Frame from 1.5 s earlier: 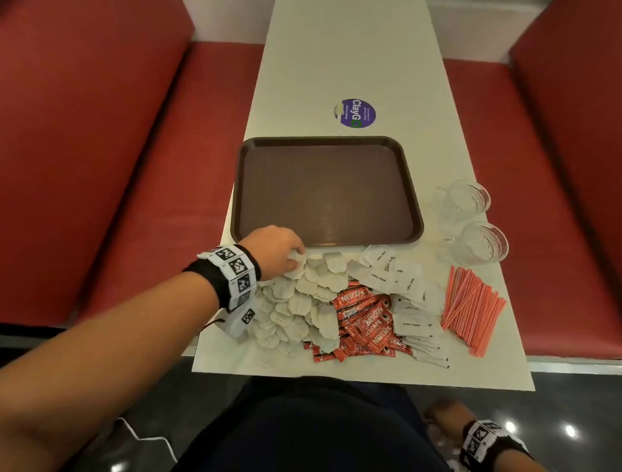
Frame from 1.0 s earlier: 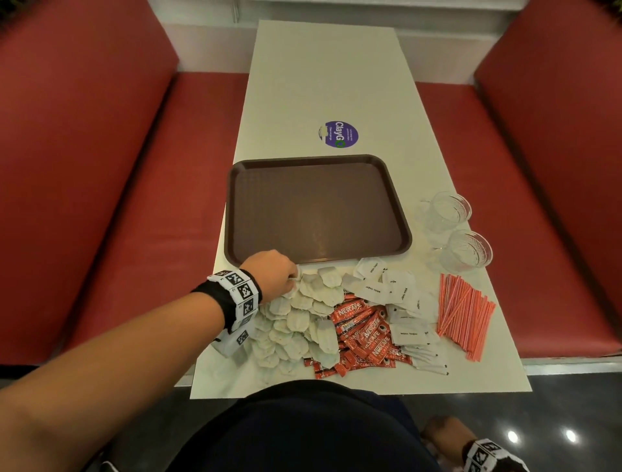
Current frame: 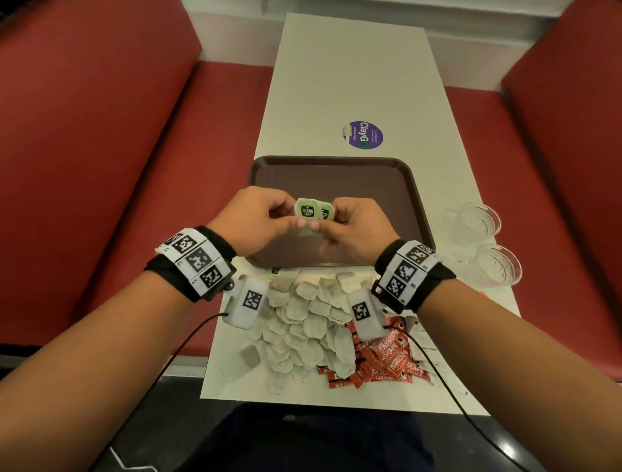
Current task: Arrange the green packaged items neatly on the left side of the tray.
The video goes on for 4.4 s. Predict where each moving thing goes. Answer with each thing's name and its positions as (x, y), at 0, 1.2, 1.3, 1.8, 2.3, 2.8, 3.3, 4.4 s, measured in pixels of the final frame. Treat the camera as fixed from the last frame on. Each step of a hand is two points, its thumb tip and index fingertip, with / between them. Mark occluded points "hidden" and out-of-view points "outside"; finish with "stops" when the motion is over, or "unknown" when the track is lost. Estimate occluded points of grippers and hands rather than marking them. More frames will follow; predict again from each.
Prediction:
green-tagged tea bag: (307, 211) (269, 176) (267, 175) (268, 165) stops
green-tagged tea bag: (326, 213) (348, 252) (347, 250) (327, 212) (263, 180) (265, 179) hidden (267, 173)
green-tagged tea bag: hidden (349, 287) (349, 287) (349, 287) (350, 287) (347, 282) (340, 272) (361, 235)
left hand: (304, 222)/(297, 220) (268, 186)/(263, 182) (267, 186)/(262, 183) (328, 213)/(325, 208) (258, 173)/(259, 171) (262, 171)/(259, 166) (297, 178)/(293, 175) (347, 303)/(345, 297)
right hand: (313, 225)/(325, 229) (344, 254)/(347, 258) (344, 252)/(346, 257) (325, 216)/(328, 223) (347, 294)/(341, 279) (348, 284)/(341, 284) (341, 270)/(343, 269) (369, 245)/(368, 240)

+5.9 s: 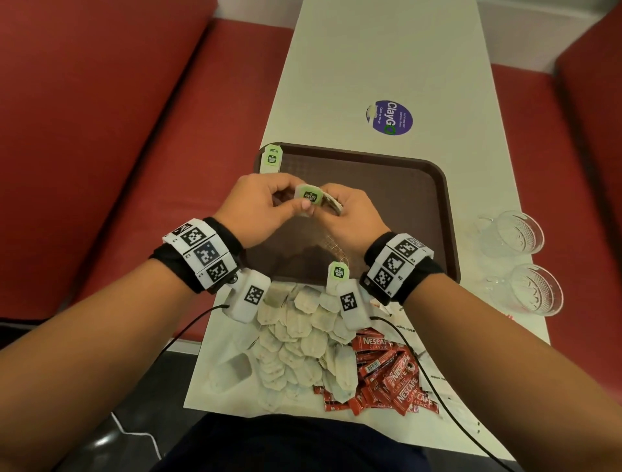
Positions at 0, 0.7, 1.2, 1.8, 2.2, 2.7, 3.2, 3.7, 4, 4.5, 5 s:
green-tagged tea bag: (308, 198) (268, 172) (271, 170) (273, 165) (273, 161) (273, 161) hidden hidden hidden hidden hidden
green-tagged tea bag: (329, 200) (332, 188) (328, 193) (312, 192) (269, 178) (270, 174) (272, 173) (276, 170) (276, 170) hidden hidden
green-tagged tea bag: (334, 205) (335, 188) (338, 192) (333, 192) (333, 193) (332, 199) (326, 202) (284, 178) (268, 181) (273, 179) hidden
green-tagged tea bag: (337, 277) (337, 277) (337, 277) (337, 277) (337, 277) (337, 277) (337, 277) (340, 278) (338, 276) (331, 245) (316, 223)
left hand: (306, 201)/(308, 193) (270, 175)/(259, 165) (263, 185)/(267, 178) (315, 188)/(313, 187) (264, 168)/(267, 164) (265, 168)/(263, 158) (309, 161)/(299, 167) (278, 168)/(277, 166) (263, 171)/(262, 169) (279, 185)/(272, 174) (321, 207)/(320, 206)
right hand: (305, 204)/(309, 209) (321, 200)/(321, 198) (317, 197)/(324, 197) (302, 202)/(321, 185) (328, 198)/(332, 196) (332, 205)/(332, 205) (322, 200)/(326, 199) (322, 263)/(337, 247) (337, 278)/(340, 267) (330, 243)/(336, 242) (314, 219)/(327, 216)

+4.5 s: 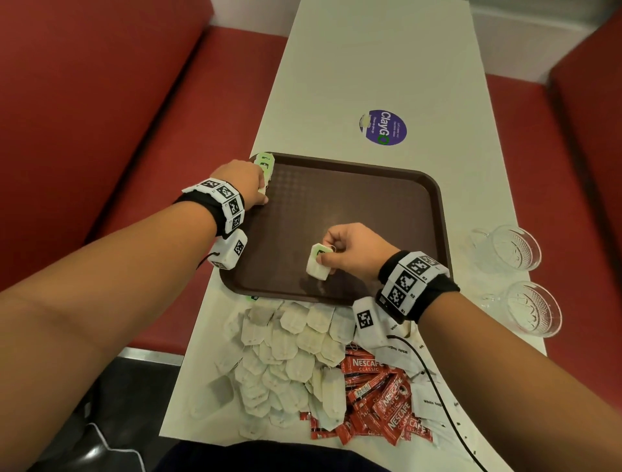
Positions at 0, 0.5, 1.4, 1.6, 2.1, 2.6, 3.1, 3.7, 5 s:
green-tagged tea bag: (319, 262) (302, 239) (253, 197) (256, 203) (254, 202) (252, 200) (252, 200) (252, 200) hidden
green-tagged tea bag: hidden hidden hidden hidden (290, 320) (291, 322) (301, 308) (288, 254) (257, 208)
green-tagged tea bag: (320, 316) (320, 316) (319, 319) (317, 319) (324, 298) (326, 313) (317, 287) (305, 251) (312, 241)
left hand: (268, 196)/(261, 185) (309, 222)/(308, 220) (253, 188)/(248, 180) (265, 192)/(253, 179) (284, 204)/(280, 194) (293, 333)/(299, 316) (292, 300)/(297, 297) (287, 249)/(289, 244) (272, 196)/(250, 186)
right hand: (318, 258)/(325, 258) (302, 234)/(315, 230) (314, 335)/(306, 312) (314, 322)/(312, 322) (325, 296)/(329, 297) (322, 328)/(322, 310) (320, 307)/(321, 309) (288, 263)/(294, 260) (305, 245)/(306, 240)

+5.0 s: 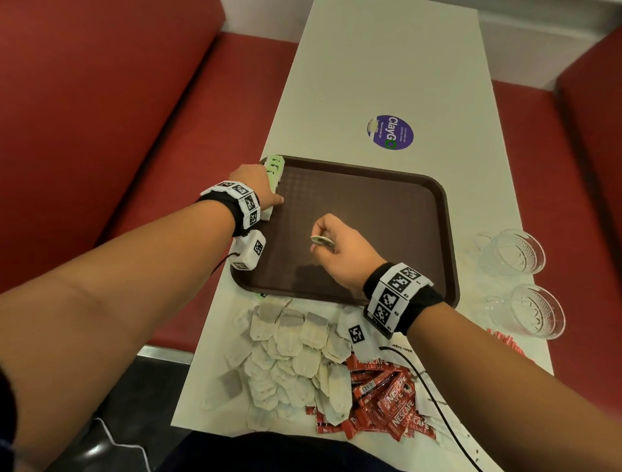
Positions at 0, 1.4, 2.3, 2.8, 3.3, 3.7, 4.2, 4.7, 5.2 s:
green-tagged tea bag: (322, 240) (260, 215) (262, 213) (262, 213) (262, 213) (262, 213) hidden hidden hidden
green-tagged tea bag: hidden hidden (313, 300) (303, 280) (298, 250) (260, 232) (261, 215) (264, 227) hidden
green-tagged tea bag: hidden (312, 336) (325, 282) (335, 266) (325, 257) (318, 251) (320, 255) (314, 247) (294, 236)
left hand: (282, 197)/(261, 188) (264, 206)/(261, 203) (310, 286)/(305, 273) (299, 282)/(290, 276) (293, 250)/(293, 245) (259, 229)/(253, 229) (259, 208)/(245, 203) (296, 195)/(282, 204) (291, 228)/(291, 224)
right hand: (314, 245)/(315, 240) (304, 358)/(304, 324) (316, 280)/(312, 283) (314, 261)/(331, 263) (299, 256)/(300, 247) (314, 254)/(309, 249) (318, 259)/(313, 256) (310, 246)/(312, 249) (313, 263)/(314, 253)

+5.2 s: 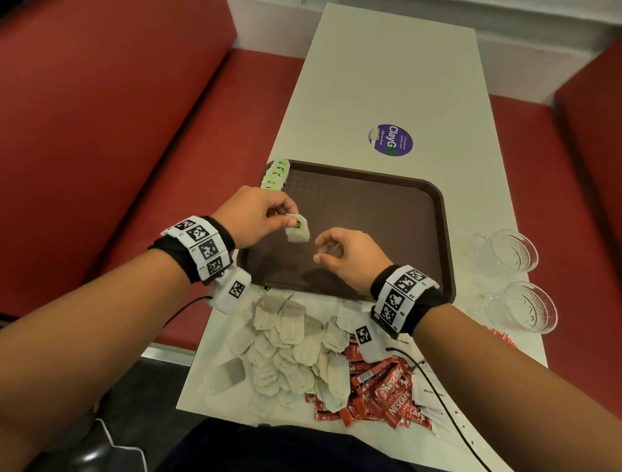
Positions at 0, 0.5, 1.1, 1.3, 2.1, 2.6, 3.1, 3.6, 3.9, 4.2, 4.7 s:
green-tagged tea bag: (297, 229) (264, 228) hidden hidden (263, 221) (263, 221) (263, 221) hidden hidden hidden hidden
green-tagged tea bag: hidden hidden hidden hidden (379, 324) (368, 297) (334, 250) (261, 223) (262, 227) (263, 232) hidden
green-tagged tea bag: (350, 316) (350, 319) (349, 316) (353, 304) (430, 311) (399, 299) (360, 256) (334, 231) (325, 235) (318, 242) (297, 251)
left hand: (295, 223)/(295, 219) (262, 218)/(261, 215) (282, 224)/(259, 216) (279, 221)/(258, 208) (368, 333)/(367, 327) (357, 291)/(362, 290) (335, 260)/(330, 257) (261, 221)/(257, 214) (260, 225)/(255, 219) (266, 227)/(263, 216) (305, 231)/(302, 232)
right hand: (315, 256)/(315, 247) (350, 321)/(347, 301) (346, 320)/(347, 320) (348, 303)/(356, 310) (416, 309)/(415, 306) (370, 304)/(377, 299) (334, 261)/(339, 258) (329, 241)/(333, 230) (322, 237)/(329, 243) (317, 249)/(321, 249) (293, 248)/(299, 250)

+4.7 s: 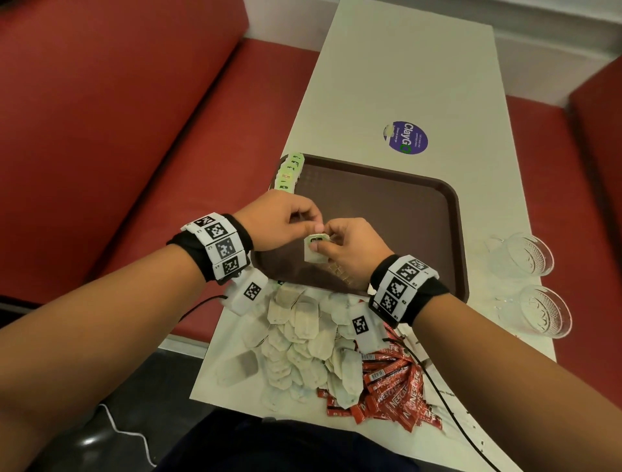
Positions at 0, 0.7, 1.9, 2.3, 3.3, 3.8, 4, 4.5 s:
green-tagged tea bag: (316, 247) (272, 238) (277, 238) (277, 238) hidden hidden hidden hidden
green-tagged tea bag: hidden hidden (355, 330) (358, 305) (271, 241) (275, 241) (276, 237) hidden
green-tagged tea bag: (336, 307) (342, 312) (387, 287) (382, 293) (352, 236) (351, 242) (347, 240) (321, 248)
left hand: (323, 227)/(320, 228) (271, 226)/(274, 226) (364, 347)/(345, 321) (364, 290)/(355, 291) (270, 233)/(273, 225) (277, 254)/(280, 236) (279, 247)/(282, 230) (320, 235)/(319, 231)
right hand: (310, 243)/(316, 246) (349, 326)/(332, 297) (381, 287)/(390, 299) (372, 306)/(372, 290) (346, 239)/(353, 240) (345, 245)/(351, 247) (338, 243)/(341, 245) (312, 244)/(322, 247)

